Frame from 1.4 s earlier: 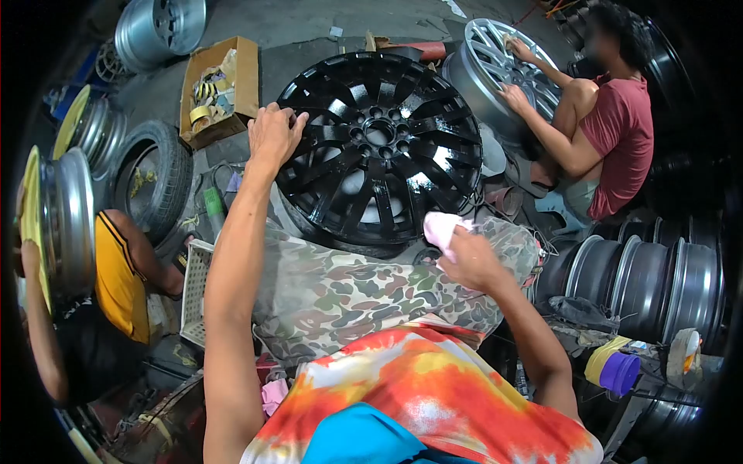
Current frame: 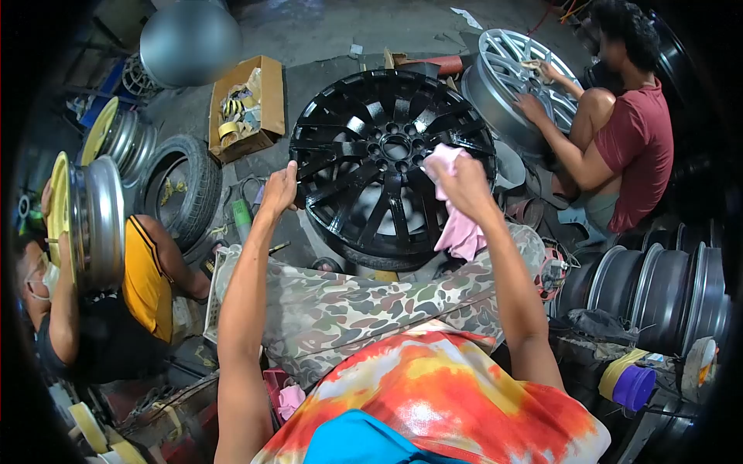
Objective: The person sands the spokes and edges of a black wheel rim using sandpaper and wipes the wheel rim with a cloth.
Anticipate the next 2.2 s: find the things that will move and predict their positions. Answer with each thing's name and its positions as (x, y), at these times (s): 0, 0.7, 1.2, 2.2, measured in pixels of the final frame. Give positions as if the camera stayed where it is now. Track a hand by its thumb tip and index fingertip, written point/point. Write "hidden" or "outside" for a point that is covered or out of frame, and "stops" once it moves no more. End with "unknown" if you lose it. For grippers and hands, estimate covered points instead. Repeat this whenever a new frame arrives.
black wheel rim: (394, 160) (387, 163) (381, 163) (375, 164)
pink cloth: (455, 200) (457, 232) (416, 218) (441, 266)
left hand: (295, 158)/(297, 180) (288, 129)/(287, 145) (288, 114)/(284, 126) (291, 136)/(283, 127)
right hand: (434, 158)/(445, 166) (446, 202)/(459, 218) (403, 216)/(408, 206) (440, 279)/(435, 262)

